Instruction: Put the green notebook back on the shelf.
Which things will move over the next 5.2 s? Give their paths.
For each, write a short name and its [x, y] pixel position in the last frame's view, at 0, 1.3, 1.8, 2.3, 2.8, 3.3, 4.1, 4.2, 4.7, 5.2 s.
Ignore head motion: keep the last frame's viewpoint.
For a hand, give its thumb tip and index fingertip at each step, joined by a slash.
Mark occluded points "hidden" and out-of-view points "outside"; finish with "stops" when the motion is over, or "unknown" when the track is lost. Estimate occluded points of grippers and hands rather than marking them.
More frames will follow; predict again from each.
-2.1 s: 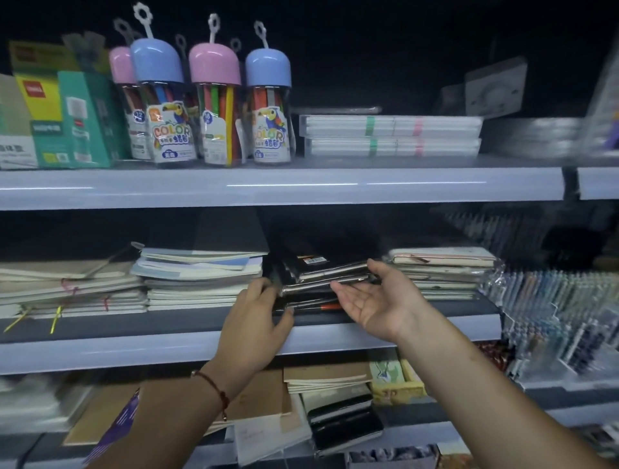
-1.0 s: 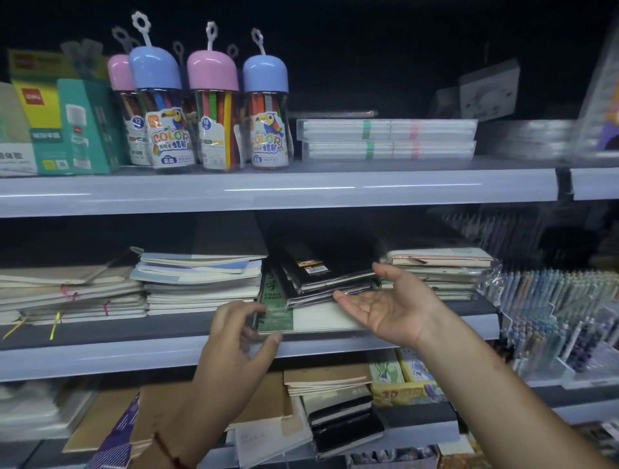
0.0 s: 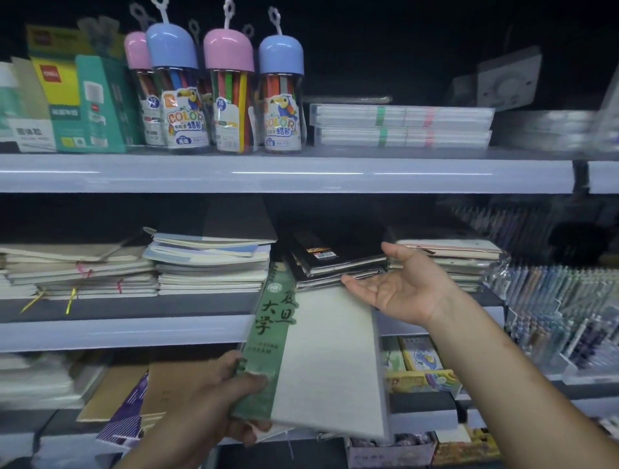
green and white spiral notebook: [314, 353] [244, 422] outside outside outside outside outside outside outside outside
stack of black wrapped notebooks: [334, 253] [327, 271] stops
left hand: [280, 400]/[270, 372] [186, 415]/[200, 379] outside unknown
right hand: [372, 245]/[358, 276] [286, 381]/[297, 325] outside outside outside outside outside outside outside outside

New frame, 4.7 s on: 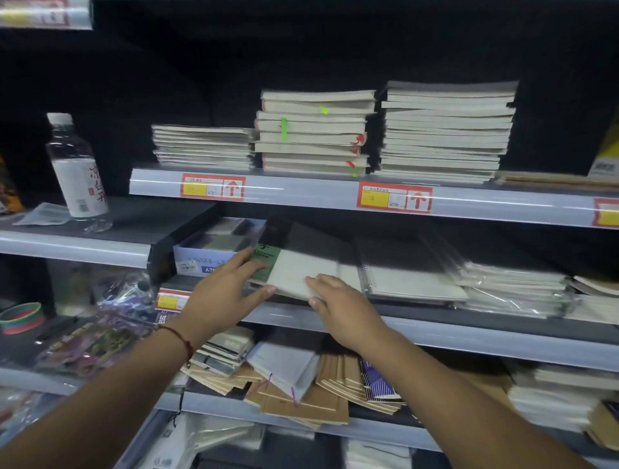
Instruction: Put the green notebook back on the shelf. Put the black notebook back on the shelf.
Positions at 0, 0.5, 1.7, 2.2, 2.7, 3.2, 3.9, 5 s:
black A5 notebook with cream band: [230, 340] [230, 340] [230, 340] [214, 336] [207, 356] [241, 406] outside outside
left hand: [274, 286]/[268, 261] [228, 336]/[217, 295] [212, 382]/[211, 350] [204, 374]/[210, 348] [184, 355]/[184, 350] [219, 422]/[221, 385] outside outside
right hand: [313, 297]/[308, 274] [316, 330]/[310, 298] [235, 397]/[235, 367] [230, 344]/[235, 352] [221, 379]/[229, 370] [264, 459]/[274, 436] outside outside

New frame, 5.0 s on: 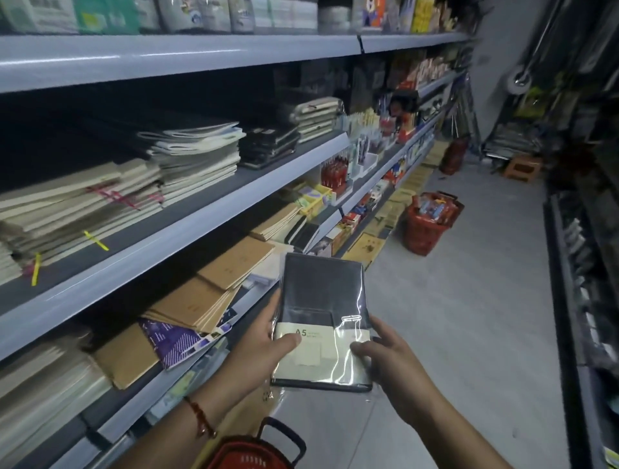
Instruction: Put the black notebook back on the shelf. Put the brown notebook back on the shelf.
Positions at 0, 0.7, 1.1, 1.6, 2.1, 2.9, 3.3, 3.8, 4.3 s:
black A5 notebook with cream band: [322, 321] [343, 240] [314, 218] [300, 206] [295, 207] [302, 205] hidden hidden hidden
left hand: [298, 334]/[295, 289] [330, 258]/[315, 233] [322, 244]/[306, 224] [301, 224]/[292, 213] [298, 221]/[284, 218] [280, 295]/[240, 309] outside unknown
right hand: [356, 349]/[351, 316] [360, 250]/[349, 240] [328, 223]/[322, 216] [302, 204]/[294, 200] [297, 216]/[288, 206] [281, 267]/[256, 262] [228, 438]/[182, 429] outside unknown

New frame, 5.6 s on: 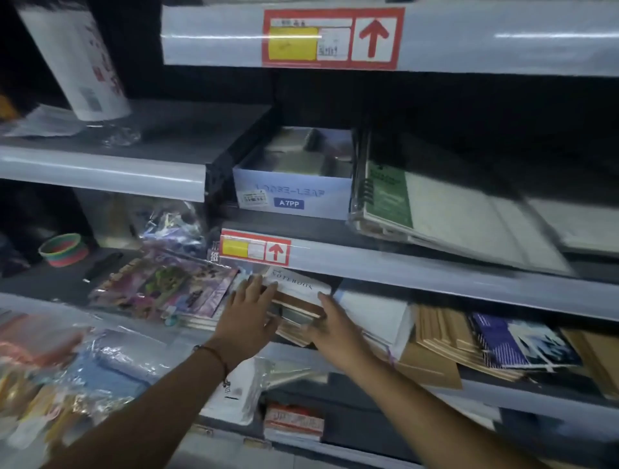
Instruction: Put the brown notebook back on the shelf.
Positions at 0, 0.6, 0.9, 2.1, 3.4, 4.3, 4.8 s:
brown notebook with white band: [295, 288] [284, 305] [273, 313] outside hidden hidden outside
left hand: [280, 315]/[274, 283] [255, 307]/[249, 323] [253, 305]/[258, 308] outside unknown
right hand: [302, 325]/[313, 293] [314, 316]/[318, 322] [293, 319]/[295, 328] outside unknown

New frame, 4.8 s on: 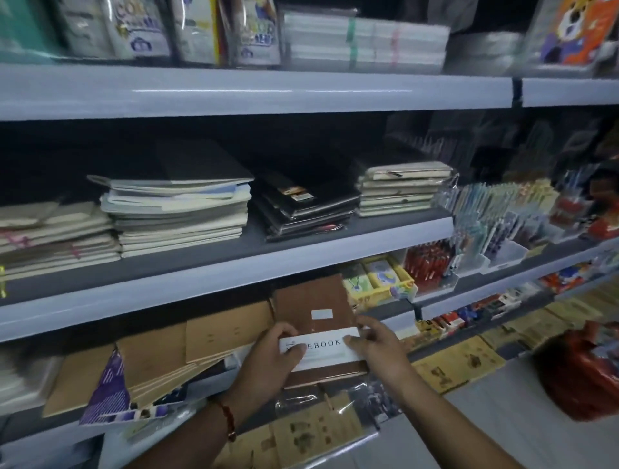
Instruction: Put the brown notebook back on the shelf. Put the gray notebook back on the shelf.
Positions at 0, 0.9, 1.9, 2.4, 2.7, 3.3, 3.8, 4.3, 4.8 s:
brown notebook with white band: [318, 331] [331, 302] [333, 296] stops
left hand: [304, 345]/[298, 339] [349, 328]/[329, 296] [204, 392]/[162, 369] unknown
right hand: [346, 341]/[348, 324] [346, 301]/[345, 290] [254, 350]/[238, 327] outside unknown

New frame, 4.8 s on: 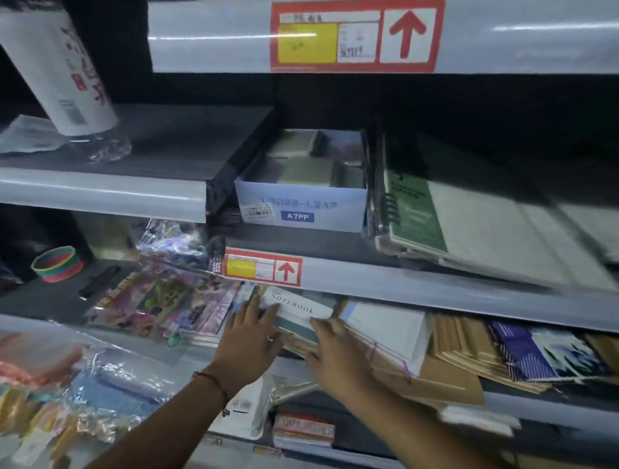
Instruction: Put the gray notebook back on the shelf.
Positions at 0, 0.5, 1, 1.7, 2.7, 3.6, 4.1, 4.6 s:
gray notebook with white band: [298, 309] [290, 318] [285, 331] [365, 405] hidden hidden hidden outside
left hand: [285, 335]/[276, 307] [267, 312]/[262, 310] [258, 336]/[263, 301] [341, 432]/[348, 362] unknown
right hand: [307, 350]/[311, 315] [296, 332]/[308, 318] [291, 346]/[302, 338] [390, 443]/[404, 407] unknown

